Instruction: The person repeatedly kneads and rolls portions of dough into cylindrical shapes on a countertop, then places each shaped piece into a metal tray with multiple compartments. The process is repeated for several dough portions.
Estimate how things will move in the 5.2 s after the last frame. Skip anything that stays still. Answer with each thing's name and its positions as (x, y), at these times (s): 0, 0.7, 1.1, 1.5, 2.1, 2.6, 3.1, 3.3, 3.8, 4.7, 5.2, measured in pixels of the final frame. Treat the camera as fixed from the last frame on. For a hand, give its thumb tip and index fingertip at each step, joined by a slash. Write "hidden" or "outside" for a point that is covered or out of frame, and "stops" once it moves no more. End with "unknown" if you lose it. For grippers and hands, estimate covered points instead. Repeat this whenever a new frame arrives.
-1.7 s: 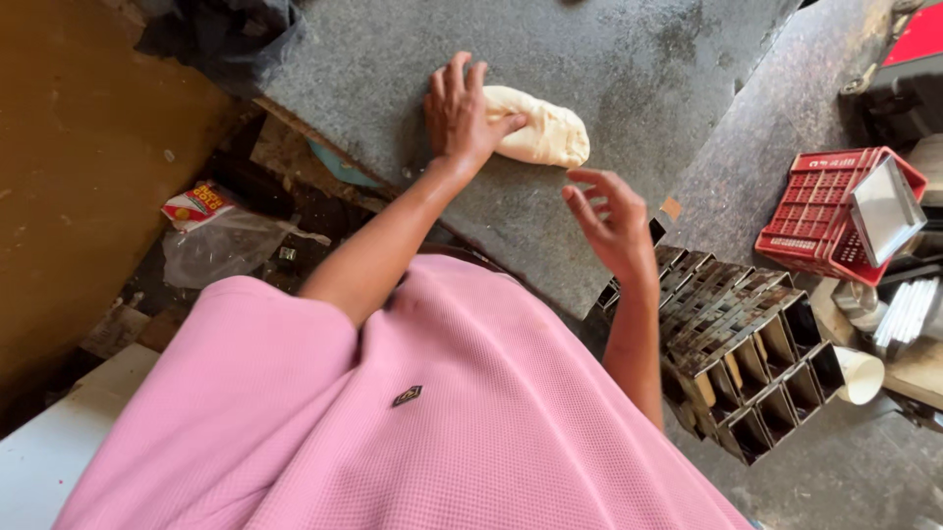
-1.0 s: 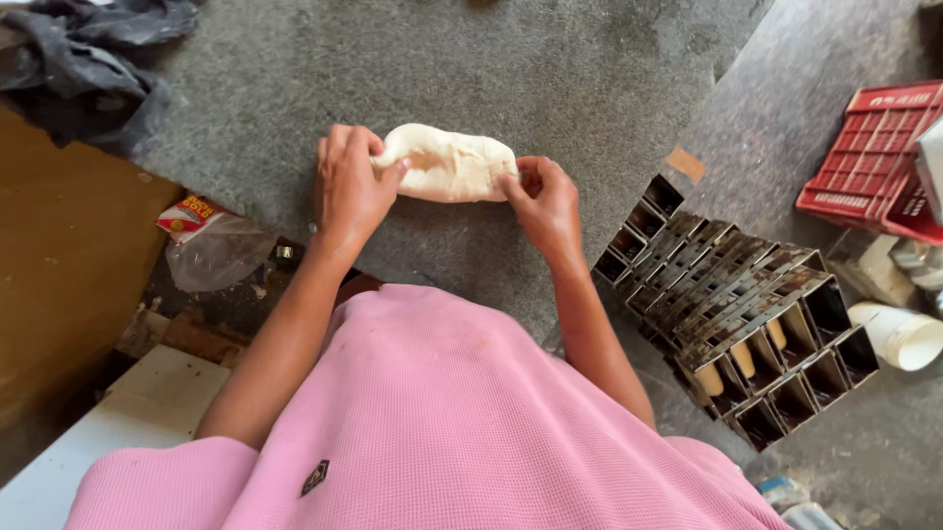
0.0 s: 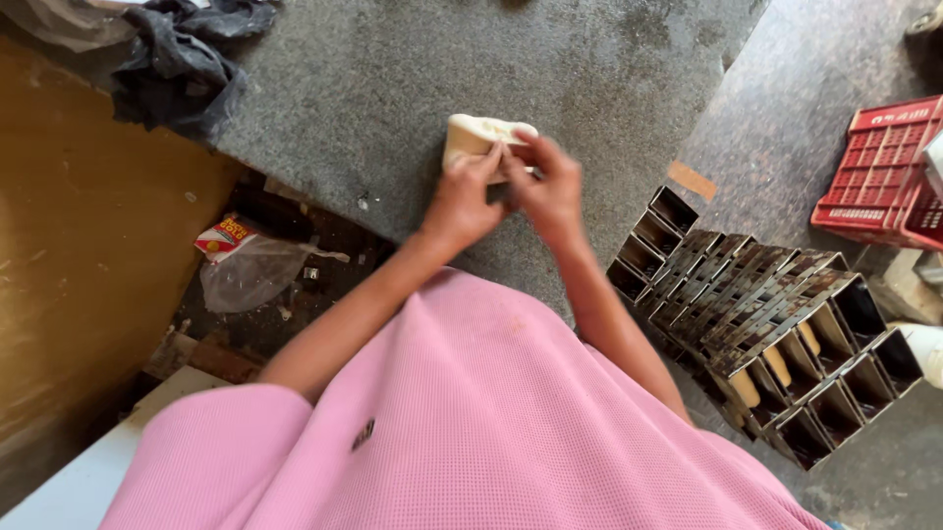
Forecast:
pale dough portion: (488, 144) (507, 150) (490, 148) (487, 150) (513, 149) (484, 152) (491, 149) (489, 159) (473, 155) (475, 134) (478, 142)
left hand: (505, 199)/(493, 147) (512, 123)/(512, 106) (495, 199)/(495, 150) (488, 192)/(488, 147) (516, 118)/(504, 91) (501, 138)/(498, 110) (499, 120)/(494, 97) (505, 127)/(499, 107) (467, 202)/(468, 188) (476, 171)/(469, 142) (477, 149)/(464, 110)
right hand: (517, 161)/(525, 131) (554, 111)/(554, 109) (516, 179)/(519, 159) (498, 180)/(498, 152) (582, 95)/(572, 88) (478, 124)/(505, 92) (491, 108)/(508, 78) (482, 113)/(496, 92) (455, 186)/(469, 167) (506, 145)/(494, 148) (496, 131)/(497, 108)

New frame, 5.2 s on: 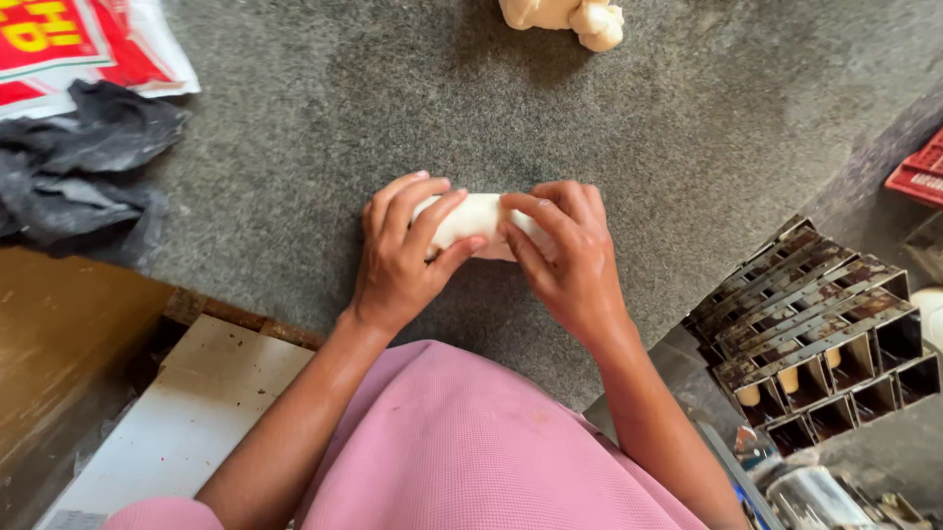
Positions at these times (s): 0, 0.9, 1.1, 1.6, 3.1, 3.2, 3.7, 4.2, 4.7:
pale dough portion: (480, 224) (499, 243) (517, 230) (524, 219) (498, 319) (498, 319) (441, 223) (449, 245) (456, 251)
left hand: (479, 238)/(458, 191) (476, 243)/(450, 208) (488, 225)/(464, 191) (494, 213)/(468, 176) unknown
right hand: (506, 229)/(508, 195) (567, 332)/(582, 329) (624, 366)/(635, 363) (663, 405)/(661, 396) (925, 268)/outside unknown

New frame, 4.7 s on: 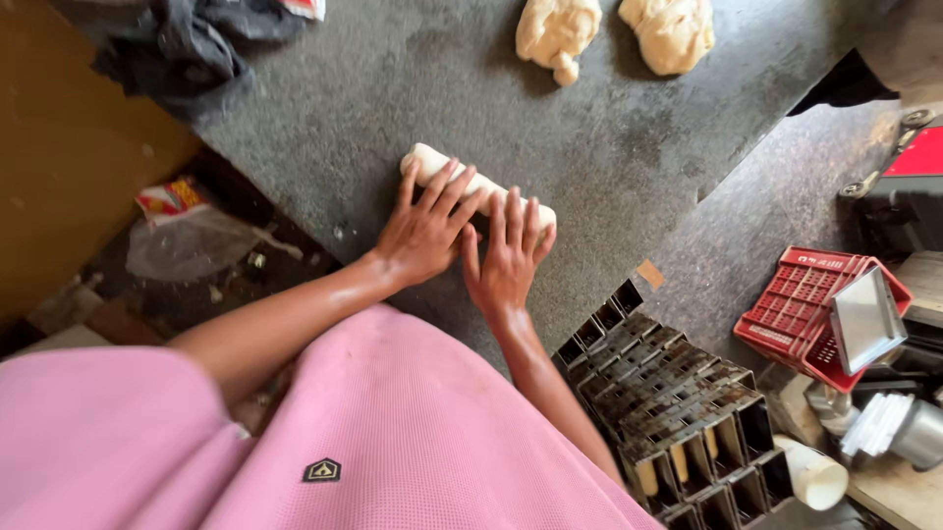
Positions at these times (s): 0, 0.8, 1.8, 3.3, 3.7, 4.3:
pale dough portion: (480, 191) (472, 175) (484, 167) (813, 505) (764, 445) (739, 448)
left hand: (473, 224)/(481, 186) (486, 187)/(495, 145) (474, 191)/(481, 136) (820, 502)/(836, 486) (765, 397)/(774, 380) (671, 442)/(670, 422)
right hand: (474, 225)/(500, 192) (490, 202)/(512, 170) (494, 193)/(540, 163) outside (779, 496)/(779, 501) (739, 450)/(736, 447)

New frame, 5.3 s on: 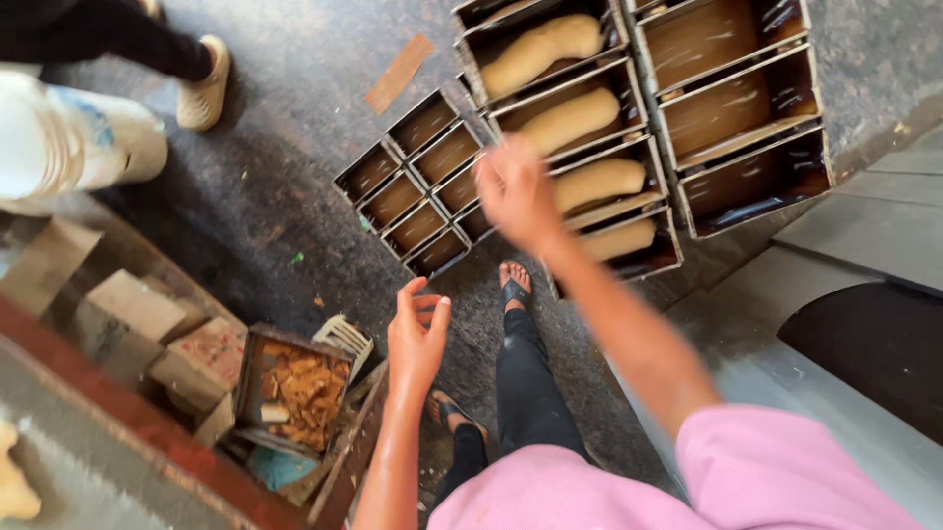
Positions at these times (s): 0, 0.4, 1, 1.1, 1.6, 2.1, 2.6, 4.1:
pale dough portion: (12, 478) (12, 478) (12, 478) (12, 478) (12, 478) (40, 338) (129, 495) outside
left hand: (442, 303)/(420, 282) (322, 369)/(294, 344) outside outside outside (7, 351)/outside outside/(67, 523) outside
right hand: (484, 170)/(487, 175) (348, 443)/(350, 433) (158, 501)/(158, 479) (125, 474)/(124, 452) (60, 481)/(27, 449) (82, 502)/(101, 467) (90, 473)/(106, 464) outside

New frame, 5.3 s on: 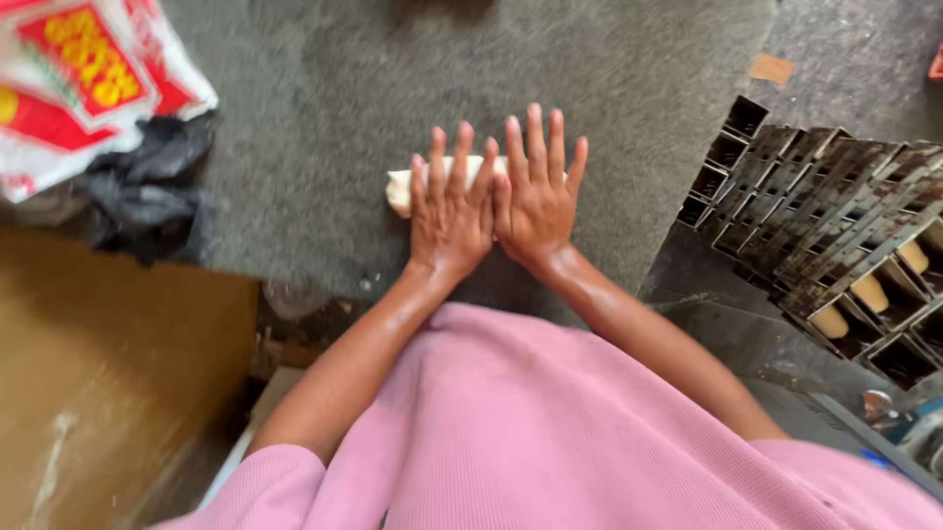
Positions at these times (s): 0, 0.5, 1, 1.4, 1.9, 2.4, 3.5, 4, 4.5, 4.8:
pale dough portion: (474, 187) (476, 172) (480, 169) (479, 184) (478, 182) (481, 196) (485, 166) (480, 216) (467, 171) (461, 164)
left hand: (486, 195)/(482, 150) (412, 150)/(381, 121) (396, 170)/(353, 150) (470, 204)/(476, 165) (474, 201)/(470, 165) (485, 242)/(486, 198) (482, 207)/(485, 163) (498, 202)/(492, 172) (477, 116)/(473, 93) (477, 112)/(471, 101)
right hand: (498, 183)/(512, 135) (561, 128)/(592, 104) (588, 160)/(601, 142) (511, 190)/(520, 159) (500, 217)/(498, 192) (502, 229)/(505, 190) (495, 215)/(499, 160) (570, 167)/(551, 169) (466, 129)/(482, 87) (465, 106)/(469, 90)

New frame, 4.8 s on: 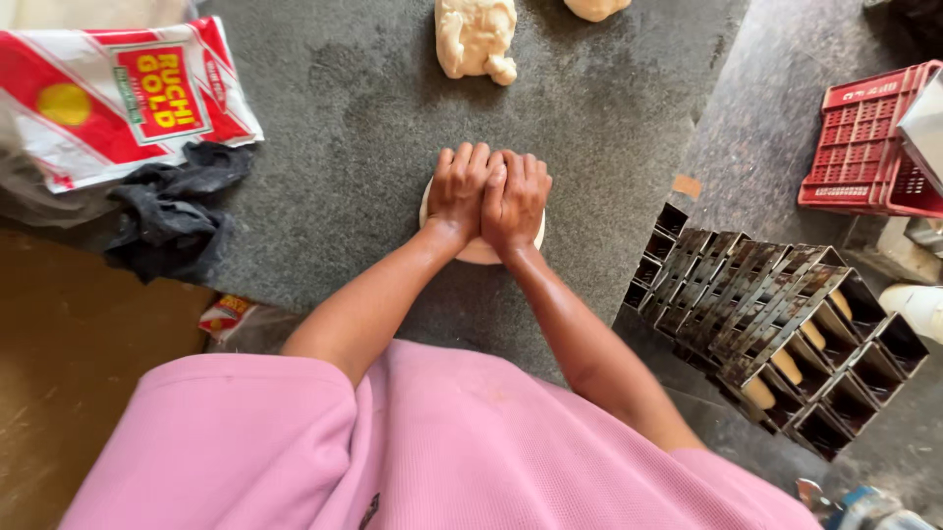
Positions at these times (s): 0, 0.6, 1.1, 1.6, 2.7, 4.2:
pale dough portion: (482, 218) (489, 175) (500, 224) (507, 206) (509, 206) (511, 198)
left hand: (499, 175)/(494, 165) (489, 190)/(488, 177) (528, 159)/(523, 114) (520, 143)/(509, 107) (524, 143)/(509, 106) (504, 178)/(520, 136)
right hand: (495, 168)/(497, 156) (487, 177)/(495, 177) (559, 135)/(548, 131) (531, 147)/(545, 126) (532, 150)/(543, 128) (504, 183)/(531, 140)

